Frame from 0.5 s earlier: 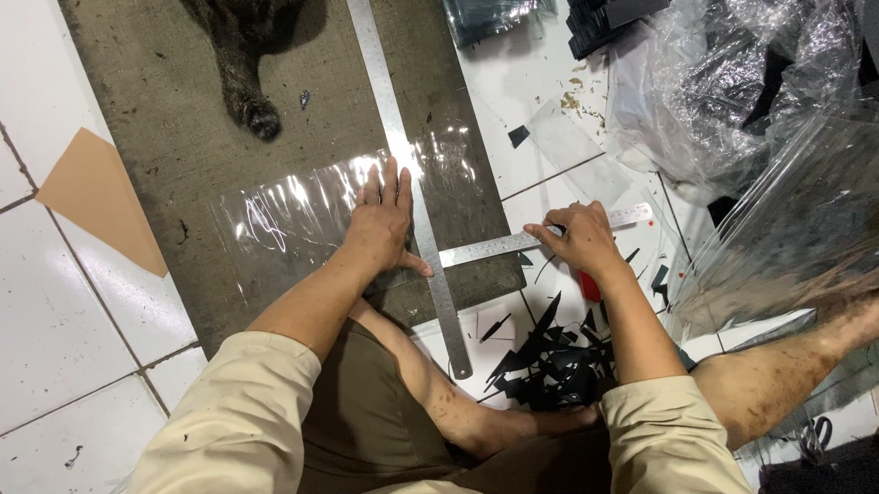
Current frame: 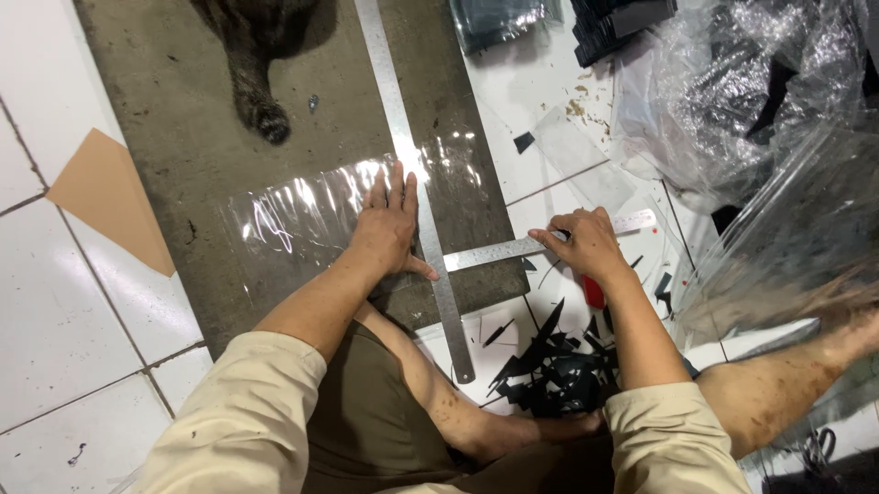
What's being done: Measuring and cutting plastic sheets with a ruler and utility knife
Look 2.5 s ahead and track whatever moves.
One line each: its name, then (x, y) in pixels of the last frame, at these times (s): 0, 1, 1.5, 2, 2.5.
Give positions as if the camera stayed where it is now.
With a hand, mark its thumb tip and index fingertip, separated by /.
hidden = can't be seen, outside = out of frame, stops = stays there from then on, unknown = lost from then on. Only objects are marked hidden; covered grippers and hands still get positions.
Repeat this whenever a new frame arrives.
short steel ruler: (549, 242) (528, 140) (528, 140) (529, 140) (470, 166)
right hand: (531, 233)/(550, 238) (507, 135)/(529, 142) (509, 135)/(532, 143) (508, 136)/(530, 143) (489, 207)/(496, 179)

